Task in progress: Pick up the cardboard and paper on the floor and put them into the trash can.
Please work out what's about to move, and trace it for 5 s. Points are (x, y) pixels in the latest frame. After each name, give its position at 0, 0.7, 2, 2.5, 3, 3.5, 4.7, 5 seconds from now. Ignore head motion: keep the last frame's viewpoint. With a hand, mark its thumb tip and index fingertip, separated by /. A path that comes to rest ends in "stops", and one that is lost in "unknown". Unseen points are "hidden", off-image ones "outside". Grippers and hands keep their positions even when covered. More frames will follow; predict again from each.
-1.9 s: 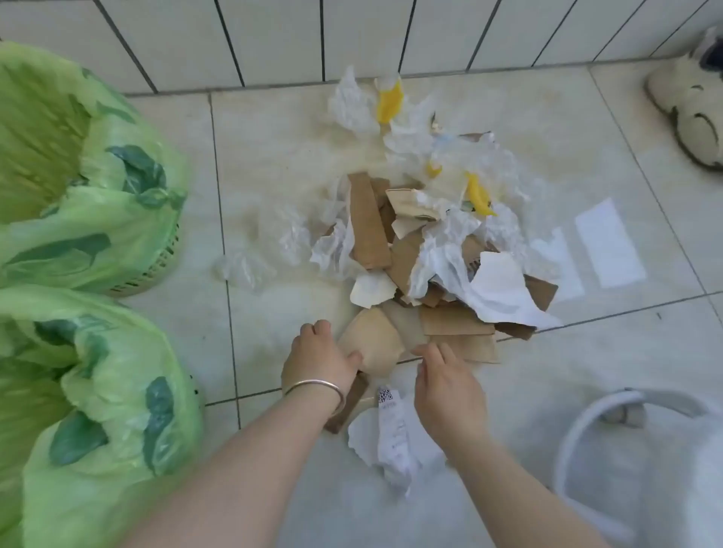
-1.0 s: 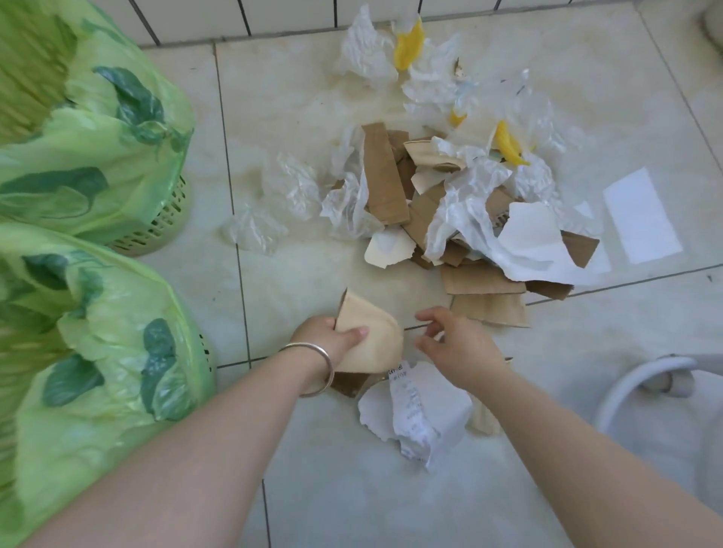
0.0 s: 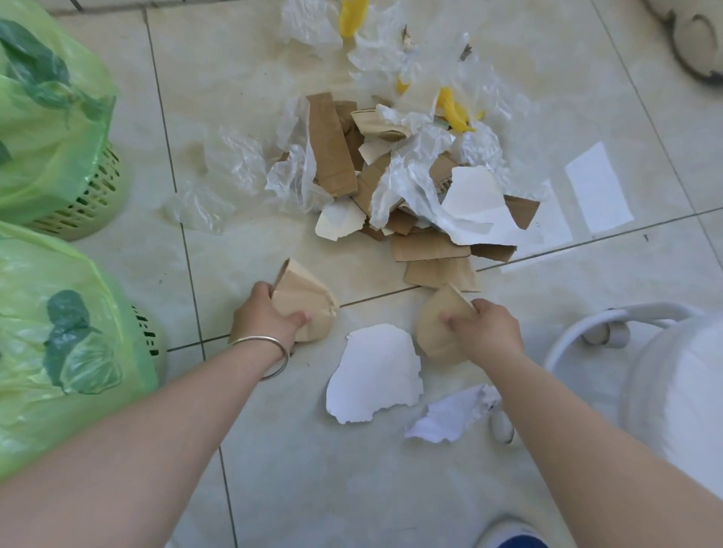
flattened tan paper cup: (304, 301) (355, 327) (307, 342) (300, 316) (189, 178) outside hidden hidden
flattened tan paper cup: (444, 324) (441, 394) (387, 348) (368, 330) (289, 218) outside hidden hidden
torn white paper scrap: (374, 373) (360, 385) (329, 390) (314, 369) (185, 287) hidden hidden hidden
crumpled white receipt: (454, 414) (417, 433) (374, 406) (344, 383) (272, 321) outside hidden hidden
left hand: (307, 307)/(279, 296) (358, 330)/(350, 329) (302, 338)/(292, 342) (302, 315)/(299, 312) (183, 180)/(182, 173) outside outside (329, 176)/(343, 149)
right hand: (448, 312)/(458, 323) (455, 397)/(468, 397) (392, 337)/(403, 336) (367, 321)/(372, 316) (302, 213)/(307, 191) outside outside (328, 151)/(322, 179)

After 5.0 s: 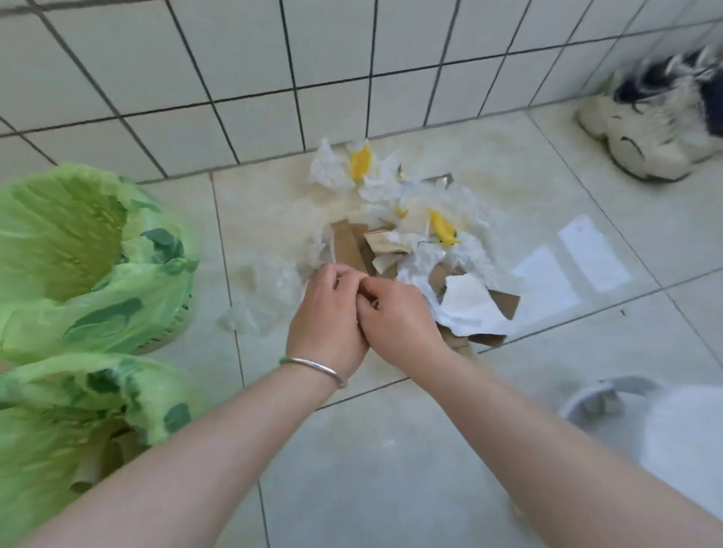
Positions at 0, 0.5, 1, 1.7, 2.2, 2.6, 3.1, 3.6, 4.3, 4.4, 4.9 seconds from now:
torn white paper sheet: (470, 305) (464, 304) (471, 303) (485, 313) (411, 315) (420, 333) (426, 301) (422, 292) (456, 307) (446, 322) (445, 349)
corrugated cardboard rectangle: hidden hidden hidden hidden (395, 286) (374, 317) (351, 301) (349, 295) (351, 301) (361, 304) (369, 317)
translucent white plastic wrapper: (420, 269) (420, 269) (400, 267) (423, 246) (404, 268) (389, 286) (368, 309) stops
left hand: (358, 308)/(366, 286) (423, 334)/(426, 321) (415, 314)/(407, 274) (393, 265)/(400, 255) (373, 288)/(371, 294) (363, 317)/(365, 320) (341, 301)/(343, 303) (341, 296)/(343, 297) (346, 301)/(346, 298) (356, 304)/(356, 302) (363, 318)/(362, 316)
right hand: (358, 293)/(356, 314) (476, 295)/(490, 268) (469, 284)/(475, 288) (491, 299)/(488, 298) (416, 304)/(421, 287) (422, 321)/(423, 301) (421, 283)/(431, 278) (421, 282)/(438, 270) (453, 303)/(461, 286) (443, 316)/(448, 297) (437, 338)/(434, 318)

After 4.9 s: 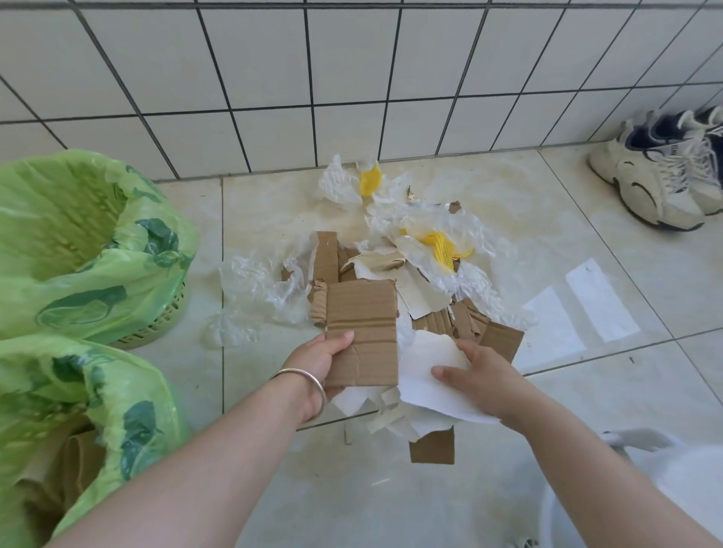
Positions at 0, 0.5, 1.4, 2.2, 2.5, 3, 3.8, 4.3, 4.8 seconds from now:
torn white paper sheet: (438, 376) (464, 309) outside (80, 460) (66, 448) stops
corrugated cardboard rectangle: (360, 332) (305, 304) outside (80, 528) outside hidden hidden hidden hidden
cardboard piece with small sticker: hidden hidden hidden hidden hidden hidden (405, 352) (375, 342) (338, 334)
bunch of cardboard scraps with barcode label: (469, 328) (469, 328) (469, 328) (469, 328) (469, 328) (469, 328) (428, 373) (401, 378) (414, 355)
left hand: (354, 334)/(354, 333) (301, 306)/(302, 302) outside (79, 498)/(66, 493) (41, 406)/(47, 420) (362, 316)/(369, 313) (419, 378)/(404, 319) (382, 390)/(361, 334) (334, 350)/(337, 344)
right hand: (430, 363)/(429, 342) (467, 297)/(475, 289) outside/(21, 373) (105, 457)/(126, 441) (68, 379)/(78, 365) (377, 305)/(373, 297) (405, 364)/(436, 357) (384, 361)/(393, 362) (421, 344)/(427, 339)

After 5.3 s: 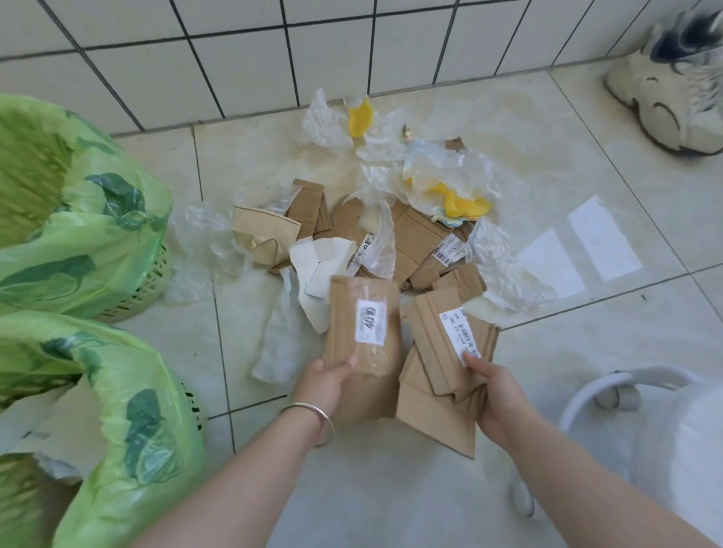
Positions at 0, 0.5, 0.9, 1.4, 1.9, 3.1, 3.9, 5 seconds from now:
cardboard piece with small sticker: (364, 345) (371, 345) (337, 280) outside outside hidden hidden hidden
bunch of cardboard scraps with barcode label: (446, 364) (420, 358) (403, 298) (62, 311) (19, 442) (22, 429) stops
torn white carton piece: (322, 275) (322, 275) (322, 275) (322, 275) (322, 275) (322, 275) (331, 277) (397, 239)
left hand: (357, 356)/(355, 360) (379, 368)/(380, 376) (359, 309)/(350, 295) outside outside (151, 333)/(171, 312) (291, 294)/(300, 283) (306, 298)/(300, 321)
right hand: (456, 357)/(445, 357) (428, 351)/(417, 348) (409, 284)/(403, 280) outside/(48, 271) (16, 444)/(18, 401) (153, 301)/(172, 322) (390, 311)/(382, 325) (397, 240)/(402, 244)

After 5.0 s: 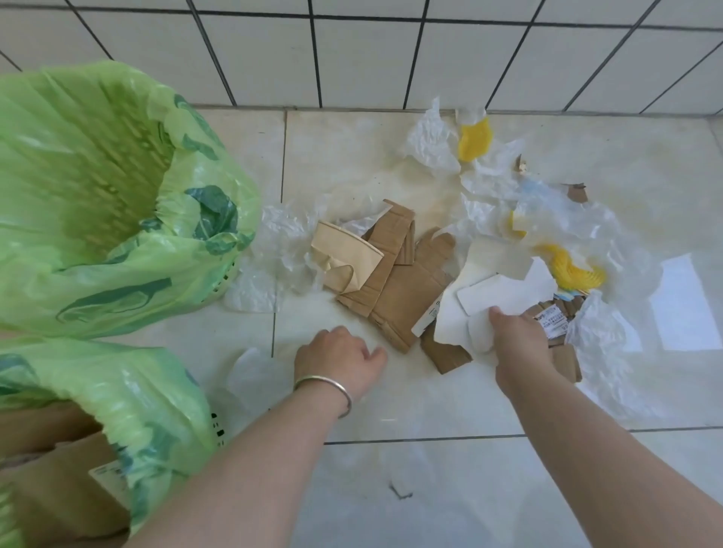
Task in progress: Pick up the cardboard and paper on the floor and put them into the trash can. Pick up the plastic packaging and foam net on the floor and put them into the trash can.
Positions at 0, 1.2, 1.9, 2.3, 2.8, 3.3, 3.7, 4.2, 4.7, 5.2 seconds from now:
torn white carton piece: (491, 298) (434, 291) (406, 246) (139, 312) (87, 431) (82, 451) (47, 473) stops
crushed tan paper cup: (345, 256) (385, 286) (290, 273) outside hidden hidden hidden hidden hidden hidden
long brown cardboard strip: (382, 258) (403, 253) (328, 190) outside outside (19, 413) stops
cardboard piece with narrow white label: (441, 345) (441, 345) (441, 345) (441, 345) (441, 345) (441, 345) (441, 345) (441, 345) (422, 319) (443, 345)
large creased cardboard pieces: (505, 318) (505, 318) (505, 318) (505, 318) (505, 318) (505, 318) (505, 318) (505, 318) (493, 320) (528, 322)
left hand: (375, 343)/(361, 362) (391, 309)/(384, 298) (332, 313)/(331, 292) (15, 441)/outside (38, 512)/(27, 471) (16, 514)/outside (146, 385)/(104, 369) (452, 361)/(454, 331) (443, 323)/(384, 284) (458, 326)/(435, 322)
right hand: (493, 302)/(493, 303) (422, 296)/(431, 291) (388, 279)/(392, 258) (46, 386)/(46, 339) (67, 476)/(81, 454) (49, 493)/(70, 501) (145, 363)/(186, 354) (468, 355)/(463, 353) (530, 325)/(537, 332) (515, 324)/(526, 334)

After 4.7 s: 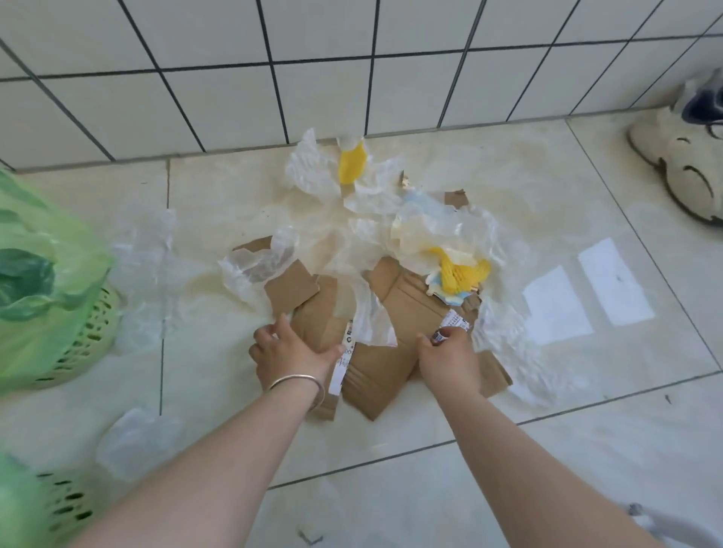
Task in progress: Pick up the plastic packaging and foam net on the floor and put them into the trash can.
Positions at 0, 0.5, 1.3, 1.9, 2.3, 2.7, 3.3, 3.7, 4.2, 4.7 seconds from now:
cardboard piece with narrow white label: (322, 345) (342, 368) (283, 314) (290, 304) (289, 402) (272, 510) (303, 446) (190, 471) hidden outside
large creased cardboard pieces: (395, 333) (425, 329) (452, 346) (454, 353) (412, 353) (412, 351) (445, 330) (331, 305) outside outside
left hand: (342, 345)/(280, 316) (353, 346)/(334, 345) (282, 295)/(279, 300) (289, 279)/(286, 279) (304, 365)/(313, 369) (300, 455)/(308, 454) (321, 396)/(332, 399) (194, 400)/(179, 424) unknown
right hand: (422, 333)/(435, 338) (406, 335)/(419, 342) (436, 345)/(445, 351) (435, 350)/(445, 352) (410, 350)/(384, 346) (412, 352)/(389, 346) (447, 328)/(392, 318) (295, 347)/(255, 331) outside outside

